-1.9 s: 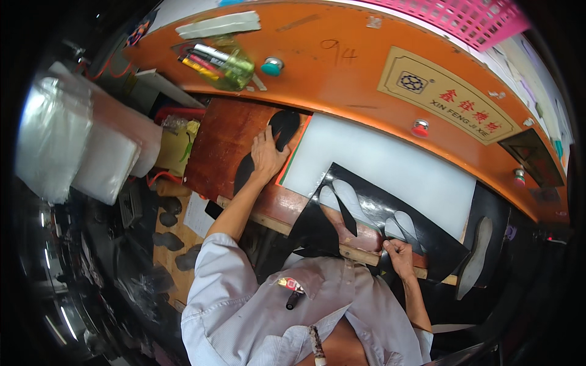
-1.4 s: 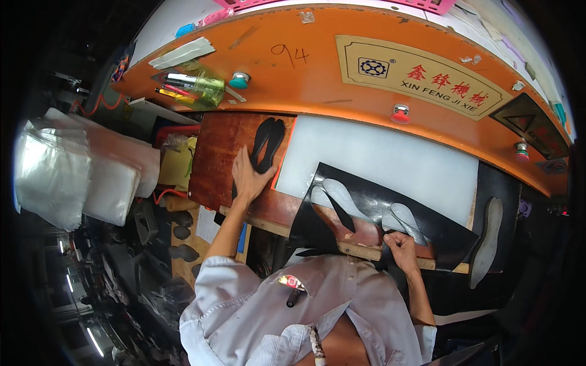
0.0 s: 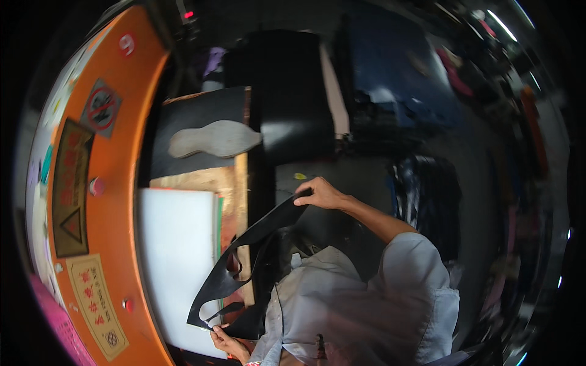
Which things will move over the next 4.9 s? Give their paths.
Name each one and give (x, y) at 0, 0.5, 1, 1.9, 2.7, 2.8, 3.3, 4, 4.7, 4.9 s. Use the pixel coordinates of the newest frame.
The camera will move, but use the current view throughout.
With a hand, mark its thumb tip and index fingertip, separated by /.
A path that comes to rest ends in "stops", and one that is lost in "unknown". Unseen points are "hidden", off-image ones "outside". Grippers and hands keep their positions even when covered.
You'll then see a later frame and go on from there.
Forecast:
black rubber sheet with cut-out holes: (249, 256) (309, 235) (436, 164) (437, 191) (437, 191) (437, 191) (437, 191) (437, 191) hidden hidden
glossy black rubber sheet: (284, 96) (284, 96) (284, 96) (284, 96) (281, 96) (285, 90) (292, 93) (282, 96) (263, 103) (246, 113)
left hand: (213, 326)/(225, 327) (256, 267)/(259, 266) (437, 209)/(429, 196) (346, 242)/(340, 239) (314, 169)/(300, 153) (317, 162)/(306, 142) (292, 147)/(290, 154) (287, 137)/(285, 140) (243, 131)/(244, 136) (222, 135)/(227, 143)
right hand: (298, 204)/(298, 195) (395, 199)/(396, 200) (516, 197)/(517, 194) (356, 210)/(356, 212) (323, 147)/(327, 156) (317, 140)/(323, 145) (321, 151)/(315, 152) (311, 117)/(316, 118) (306, 73)/(317, 74) (306, 83)/(314, 82)

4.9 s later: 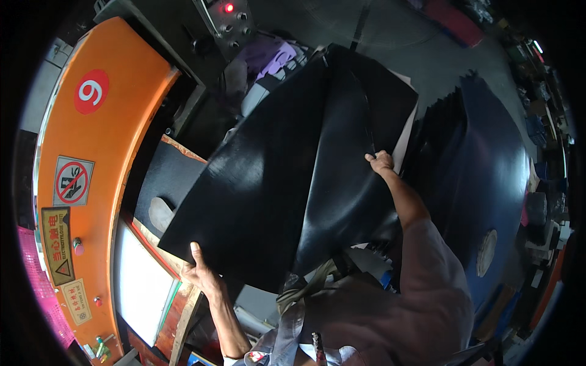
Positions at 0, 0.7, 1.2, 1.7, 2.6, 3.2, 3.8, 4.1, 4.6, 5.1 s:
glossy black rubber sheet: (261, 178) (197, 167) (187, 144) (137, 196) (174, 316) outside (162, 299) (186, 298) (156, 308) (146, 295)
left hand: (193, 243)/(200, 246) (82, 249)/(88, 254) (105, 244)/(113, 248) unknown
right hand: (365, 157)/(376, 156) (382, 159)/(387, 165) (292, 212)/(288, 197) (287, 208)/(283, 193) (292, 153)/(295, 149) (224, 290)/(212, 280) (246, 298)/(251, 294) (295, 297)/(297, 294) (183, 264)/(193, 265) (155, 244)/(153, 236)

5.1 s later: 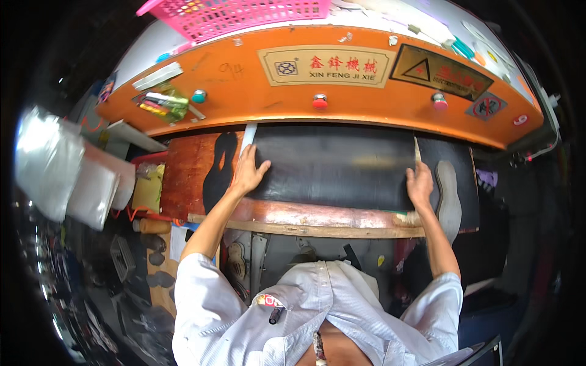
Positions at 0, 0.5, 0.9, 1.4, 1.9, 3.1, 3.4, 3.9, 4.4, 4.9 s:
grey sole-shaped cutting die: (449, 201) (449, 201) (445, 197) (432, 193) (283, 166) (280, 134) (280, 134) (280, 134) (280, 134) (280, 178)
wooden sliding table with white cutting board: (320, 183) (320, 183) (320, 183) (316, 185) (303, 189) (318, 162) (317, 155) (318, 152) (302, 176) (300, 195)
left hand: (266, 162)/(255, 147) (267, 174)/(259, 155) (256, 208)/(255, 200) (264, 227)/(263, 226) (246, 208)/(249, 201) (256, 189)/(257, 186) (254, 167)/(255, 165) (257, 163)/(257, 163) (261, 185)/(251, 169) (276, 218)/(266, 198)
right hand: (408, 170)/(414, 166) (386, 186)/(402, 171) (430, 224)/(451, 202) (423, 226)/(437, 204) (284, 206)/(298, 177) (435, 108)/(433, 120) (404, 142)/(405, 153) (351, 168)/(353, 169) (309, 189)/(327, 174) (283, 201)/(298, 179)

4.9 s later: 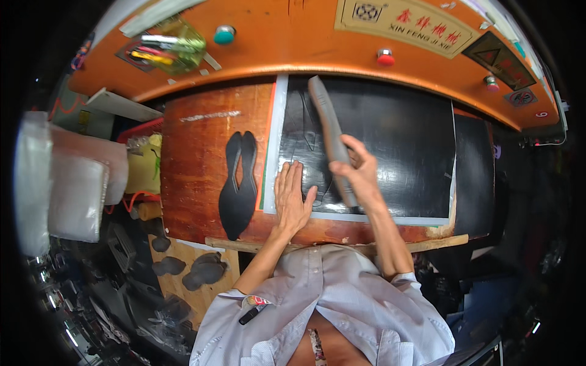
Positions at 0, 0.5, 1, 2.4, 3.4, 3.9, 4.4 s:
grey sole-shaped cutting die: (331, 142) (356, 133) (365, 104) (365, 104) (393, 131) (390, 108) (390, 108)
wooden sliding table with white cutting board: (334, 160) (334, 160) (357, 130) (362, 127) (357, 154) (361, 127) (363, 104)
left hand: (312, 186)/(297, 164) (299, 204)/(296, 190) (296, 168)/(298, 162) (302, 154)/(301, 147) (339, 177)/(329, 158) (326, 168)/(328, 164) (325, 112)/(324, 111)
right hand: (328, 169)/(339, 141) (339, 176)/(356, 148) (450, 98)/(449, 101) (388, 159)/(394, 154) (375, 175)/(394, 145) (421, 103)/(430, 99) (448, 114)/(448, 117)

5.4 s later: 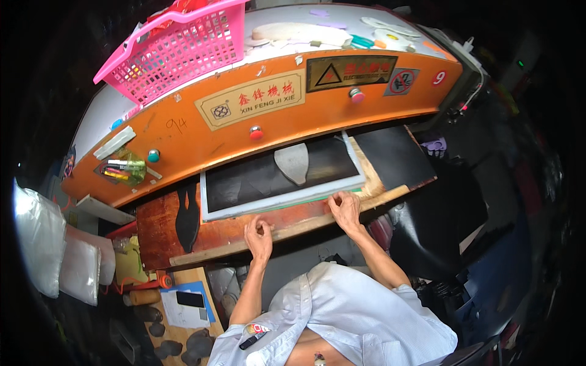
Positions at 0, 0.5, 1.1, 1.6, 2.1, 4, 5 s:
glossy black rubber sheet: (279, 174) (279, 174) (279, 174) (279, 174) hidden (321, 200) (310, 218)
grey sole-shaped cutting die: (292, 163) (307, 186) (328, 169) (322, 146) hidden (405, 191) (407, 201)
wooden sliding table with white cutting board: (279, 192) (291, 200) (291, 200) (278, 183) (286, 171) (291, 225) (291, 225)
black forked rubber cut piece: hidden hidden hidden hidden hidden (345, 210) (257, 170)
left hand: (267, 221)/(262, 214) (305, 223)/(288, 206) (281, 252)/(280, 243) (271, 213)/(271, 212) (257, 185)/(256, 187) (327, 261)/(319, 235) (224, 174)/(235, 171)
right hand: (325, 200)/(331, 194) (312, 213)/(316, 188) (327, 204)/(334, 178) (348, 104)/(351, 107) (325, 168)/(326, 162) (397, 220)/(412, 203) (384, 235)/(376, 241)

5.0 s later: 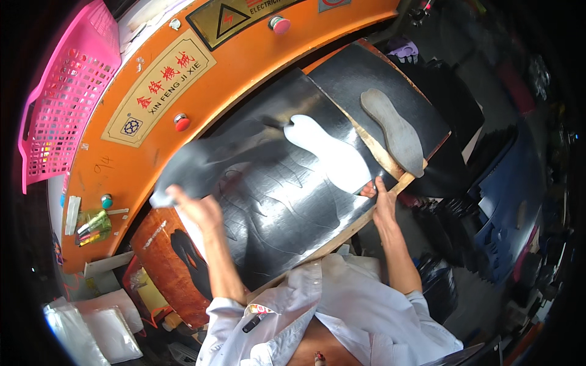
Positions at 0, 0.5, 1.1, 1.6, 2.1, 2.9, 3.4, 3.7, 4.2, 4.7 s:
glossy black rubber sheet: (284, 188) (283, 183) (292, 178) (277, 184) (268, 188) (254, 193) (263, 188) (272, 188) (258, 201) (259, 203)
black forked rubber cut piece: (293, 197) (290, 194) (165, 173) (166, 216) (196, 267) stops
black forked rubber cut piece: hidden hidden (257, 217) (257, 217) (257, 208) (238, 196) (217, 218) (185, 208) (202, 218) (199, 197)
left hand: (170, 187)/(182, 173) (322, 223)/(322, 186) (153, 187)/(161, 179) (174, 218)/(174, 209) (277, 229)/(272, 210) (243, 229)/(243, 216) (204, 263)/(203, 246) (152, 238)/(165, 230) (166, 232)/(176, 224) (158, 228)/(163, 217)
right hand: (377, 176)/(370, 184) (340, 204)/(334, 199) (327, 213)/(322, 215) (296, 242)/(302, 251) (301, 231)/(285, 235) (279, 218)/(279, 219) (235, 162)/(229, 150) (235, 170)/(227, 151) (238, 240)/(247, 236) (229, 209)/(228, 189)

